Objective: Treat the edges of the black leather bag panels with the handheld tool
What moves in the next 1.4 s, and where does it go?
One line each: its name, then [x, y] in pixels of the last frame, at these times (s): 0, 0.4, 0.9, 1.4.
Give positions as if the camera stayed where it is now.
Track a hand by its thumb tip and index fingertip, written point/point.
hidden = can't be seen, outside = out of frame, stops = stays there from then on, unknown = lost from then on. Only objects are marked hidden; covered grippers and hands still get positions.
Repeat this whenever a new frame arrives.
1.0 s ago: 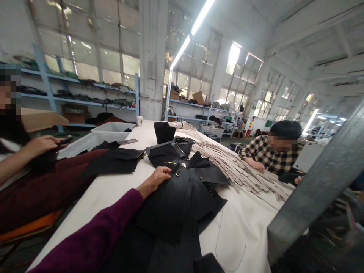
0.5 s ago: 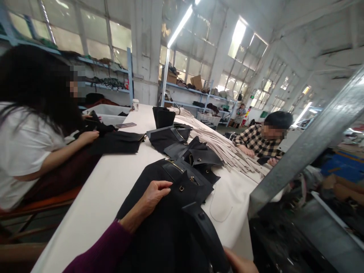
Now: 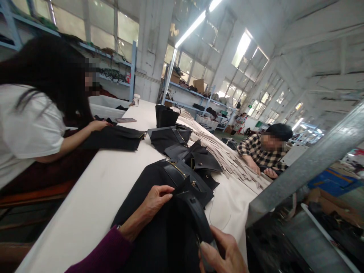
black curved handheld tool: [200, 226] [217, 214] [209, 207] [211, 198]
right hand: [201, 239]/[203, 227] [217, 226]/[214, 236] [207, 218]/[205, 227] [207, 195]/[207, 207]

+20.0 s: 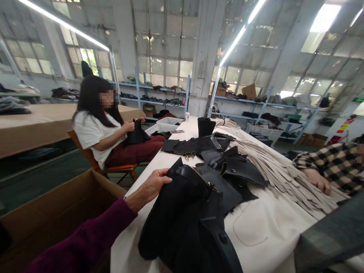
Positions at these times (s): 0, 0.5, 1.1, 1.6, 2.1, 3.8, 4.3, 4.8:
black curved handheld tool: hidden hidden [198, 210] [234, 243] hidden hidden [213, 195] [218, 200]
black bag panel with gold zipper: [176, 212] [169, 211] [165, 216] [169, 214] [172, 215] [167, 201] stops
left hand: [174, 182]/[179, 174] [174, 193]/[179, 180] [167, 195]/[171, 185] [174, 198]/[176, 190] [199, 196]/[200, 191] [194, 192]/[199, 187] stops

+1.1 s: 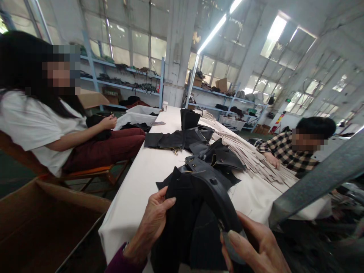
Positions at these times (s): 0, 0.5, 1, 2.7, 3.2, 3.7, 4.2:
black curved handheld tool: [223, 208] [249, 225] hidden hidden [220, 188] [226, 192] [235, 202]
black bag panel with gold zipper: [183, 220] [179, 215] [178, 214] [173, 203] [175, 202] [175, 202] [173, 208]
left hand: [180, 198]/[180, 186] [181, 198]/[180, 189] [200, 190]/[199, 184] stops
right hand: [228, 227]/[219, 214] [252, 237]/[249, 253] unknown

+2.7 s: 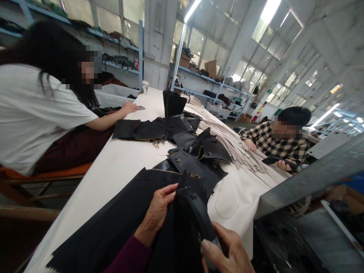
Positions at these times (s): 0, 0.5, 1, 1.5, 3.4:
black curved handheld tool: hidden [210, 197] [217, 202] [229, 219] hidden
black bag panel with gold zipper: [145, 220] [148, 219] [148, 219] [145, 228] [154, 224]
left hand: [181, 193]/[183, 184] [181, 194]/[185, 185] [181, 194]/[184, 185] [183, 196]/[184, 186] [176, 272]/[173, 268]

